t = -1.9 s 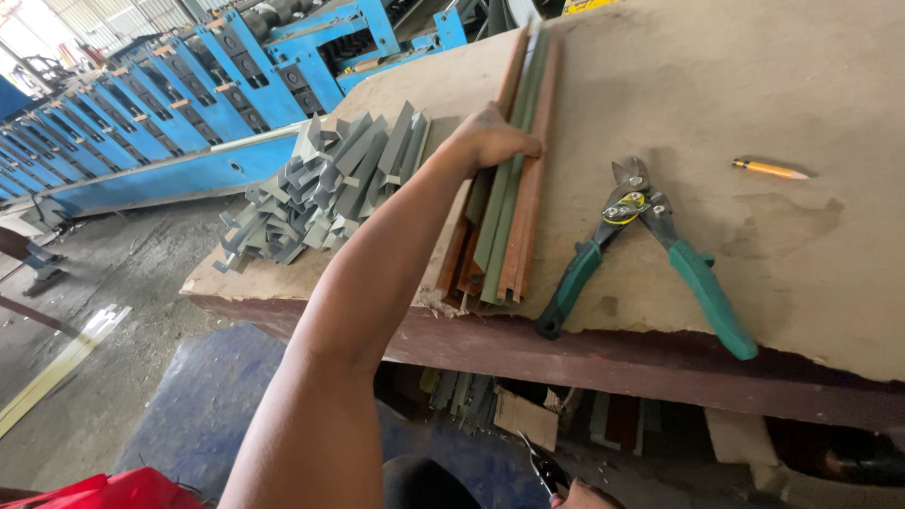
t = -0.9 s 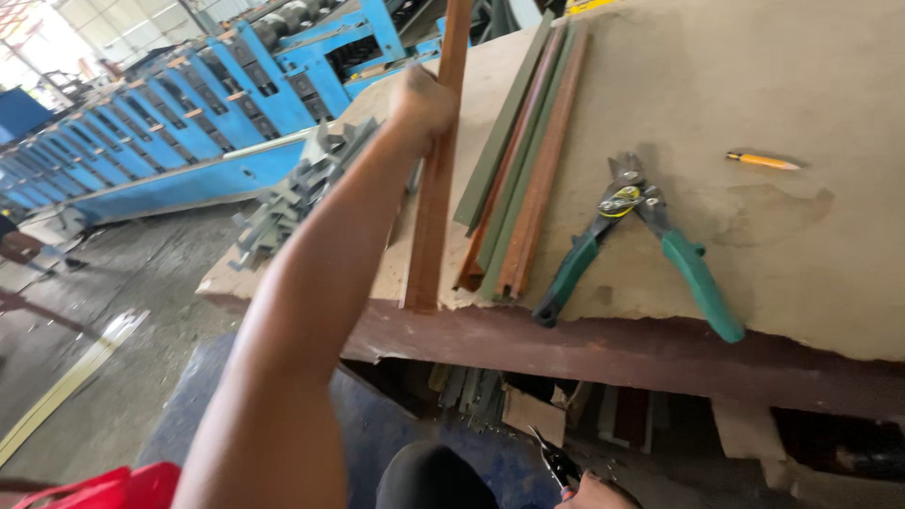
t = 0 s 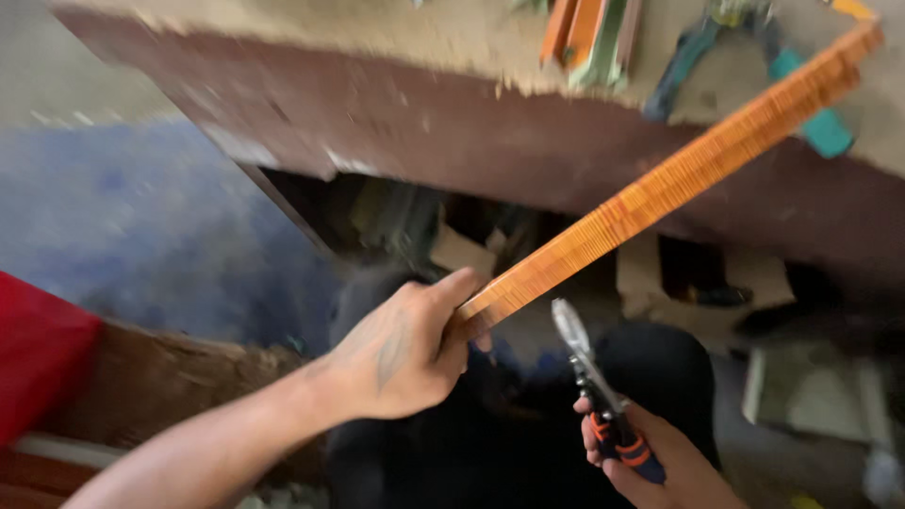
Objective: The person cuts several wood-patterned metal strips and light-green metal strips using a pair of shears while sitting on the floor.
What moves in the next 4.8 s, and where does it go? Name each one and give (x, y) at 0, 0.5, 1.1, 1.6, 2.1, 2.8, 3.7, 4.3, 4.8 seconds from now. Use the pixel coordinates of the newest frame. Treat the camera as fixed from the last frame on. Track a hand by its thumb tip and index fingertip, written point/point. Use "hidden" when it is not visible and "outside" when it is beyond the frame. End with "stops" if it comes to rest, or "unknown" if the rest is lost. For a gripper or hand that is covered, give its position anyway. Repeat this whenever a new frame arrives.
wood-patterned metal strip with light-green back: (566, 254) (547, 341) (541, 351) stops
orange and navy handled shears: (601, 396) (607, 469) (596, 465) (592, 466) (596, 466) (592, 448) (580, 458) (581, 458) (579, 449)
left hand: (463, 325)/(480, 310) (527, 359)/(536, 343) (524, 355)/(539, 348) (528, 356)/(543, 351) (528, 354)/(542, 351) (525, 353)/(536, 353) (531, 360)/(525, 354) stops
right hand: (602, 464)/(582, 404) outside/(594, 455) outside/(572, 449) outside/(569, 450) outside/(572, 451) (572, 496)/(573, 469) outside/(558, 438) outside/(560, 441) (563, 495)/(557, 457)

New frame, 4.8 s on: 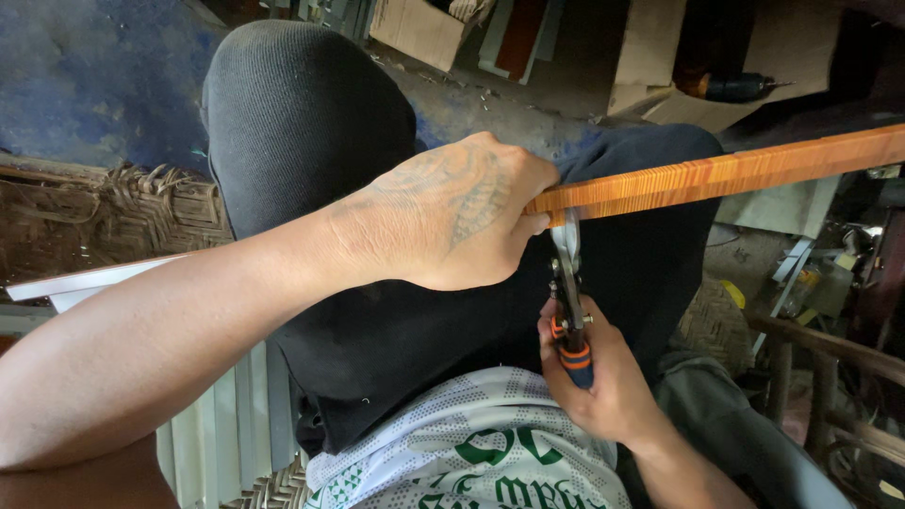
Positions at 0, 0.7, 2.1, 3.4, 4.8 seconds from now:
wood-patterned metal strip with light-green back: (552, 202) (559, 159) (561, 210) (558, 221) hidden
orange and navy handled shears: (570, 308) (576, 313) (575, 324) (565, 315) (582, 277)
left hand: (544, 219)/(525, 209) (522, 172)/(531, 117) (536, 224)/(577, 181) (544, 229)/(577, 191) unknown
right hand: (548, 356)/(543, 319) (558, 388)/(554, 309) (568, 401)/(544, 316) (551, 382)/(536, 313) (545, 330)/(540, 277)

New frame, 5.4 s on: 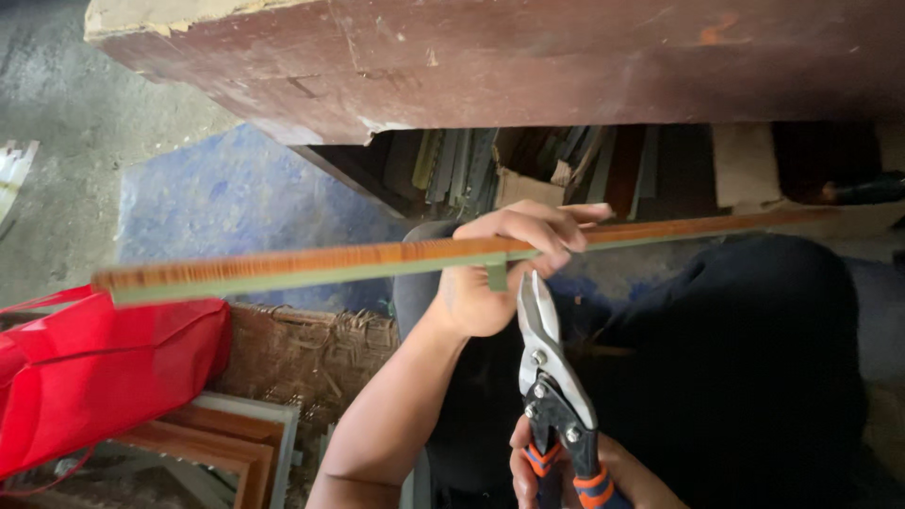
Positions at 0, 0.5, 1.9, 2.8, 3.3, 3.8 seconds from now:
wood-patterned metal strip with light-green back: (488, 252) (499, 274) (506, 276) (653, 173) (569, 281) (552, 264)
orange and navy handled shears: (557, 403) (552, 406) (549, 392) (771, 278) (649, 311) (605, 388)
left hand: (564, 257)/(561, 253) (561, 284)/(555, 282) (572, 275)/(560, 280) (596, 194)/(618, 102) (571, 306)/(603, 223) (543, 294)/(578, 235)
right hand: (551, 435)/(517, 443) (568, 430)/(517, 452) (521, 469)/(514, 433) (703, 358)/(722, 285) (631, 363)/(615, 322) (613, 467)/(586, 410)

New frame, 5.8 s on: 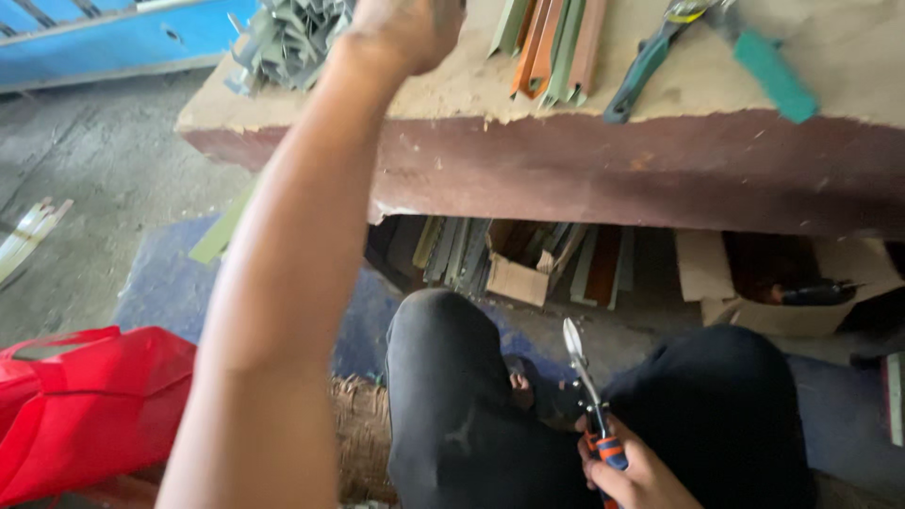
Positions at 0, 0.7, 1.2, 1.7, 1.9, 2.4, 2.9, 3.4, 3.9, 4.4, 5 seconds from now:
wood-patterned metal strip with light-green back: hidden hidden (515, 374) (414, 389) (422, 361) (426, 357) (422, 357) (483, 367) (499, 374) (507, 330) (500, 330)
orange and navy handled shears: (594, 407) (609, 425) (626, 455) (606, 483) outside (579, 508) (583, 507) (617, 506) (575, 467) (586, 457) (583, 448)
right hand: (592, 466)/(580, 430) (594, 488)/(580, 428) outside/(594, 460) outside/(573, 502) outside outside outside (607, 507)/(591, 459) outside/(545, 474) outside/(558, 458) outside/(559, 450)

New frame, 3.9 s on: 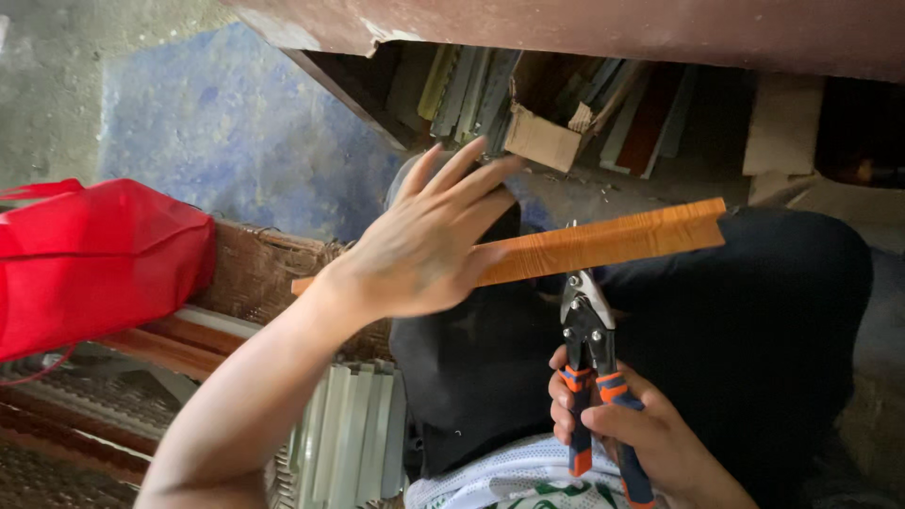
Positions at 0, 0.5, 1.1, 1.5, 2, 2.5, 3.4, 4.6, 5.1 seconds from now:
wood-patterned metal strip with light-green back: (526, 256) (547, 201) (541, 200) (550, 209) stops
orange and navy handled shears: (594, 361) (608, 352) (606, 342) (604, 336) (602, 337) (601, 336) (597, 327) stops
left hand: (510, 257)/(518, 196) (494, 246)/(493, 219) (492, 220)/(515, 217) (490, 236)/(508, 225) (491, 238)/(504, 228) (494, 236)/(511, 227) (501, 233)/(518, 222) (511, 226)/(511, 228) (521, 230)/(515, 223)
right hand: (586, 416)/(555, 362) (601, 431)/(574, 348) (604, 420)/(576, 341) (602, 415)/(573, 341) (599, 415)/(572, 342) (599, 414)/(571, 347) (587, 392)/(568, 326) (582, 402)/(568, 314) (583, 400)/(567, 320)

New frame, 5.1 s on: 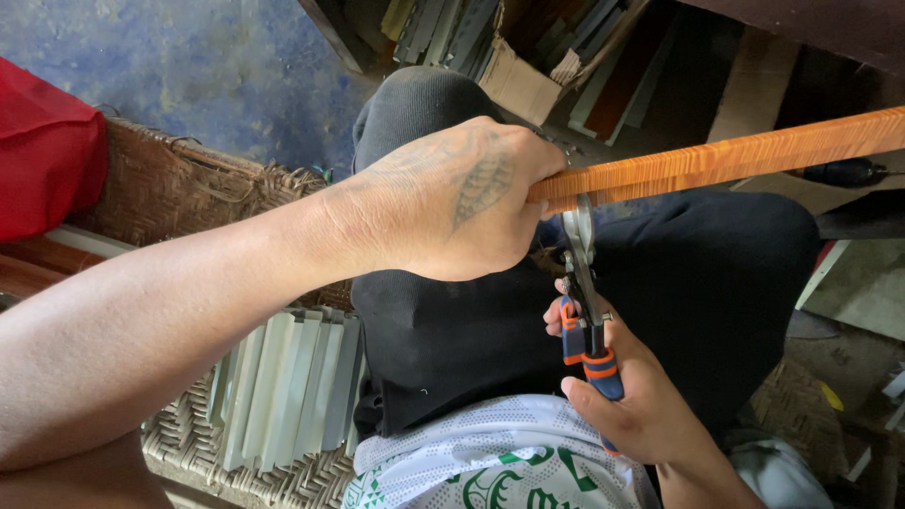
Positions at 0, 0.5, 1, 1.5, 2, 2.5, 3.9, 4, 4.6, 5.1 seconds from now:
wood-patterned metal strip with light-green back: (583, 187) (586, 186) (587, 186) (590, 184) (600, 145) (603, 163) (627, 208) stops
orange and navy handled shears: (587, 314) (585, 309) (581, 297) (579, 293) (578, 290) (587, 284) (605, 316) (605, 317) (604, 308) (597, 303)
left hand: (552, 207)/(537, 195) (549, 205)/(539, 198) (545, 212)/(539, 197) (535, 217)/(531, 199) (528, 161)/(502, 153) (535, 188)/(521, 153) (569, 223)/(604, 175) (573, 224)/(608, 173) (556, 240)/(590, 190) (556, 235)/(589, 186)
right hand: (571, 389)/(560, 303) (565, 375)/(558, 313) (553, 343)/(553, 317) (553, 340)/(554, 319) (559, 361)/(559, 298) (578, 337)/(580, 293) (590, 390)/(577, 325) (589, 386)/(577, 320) (579, 362)/(574, 328) (571, 352)/(572, 327)

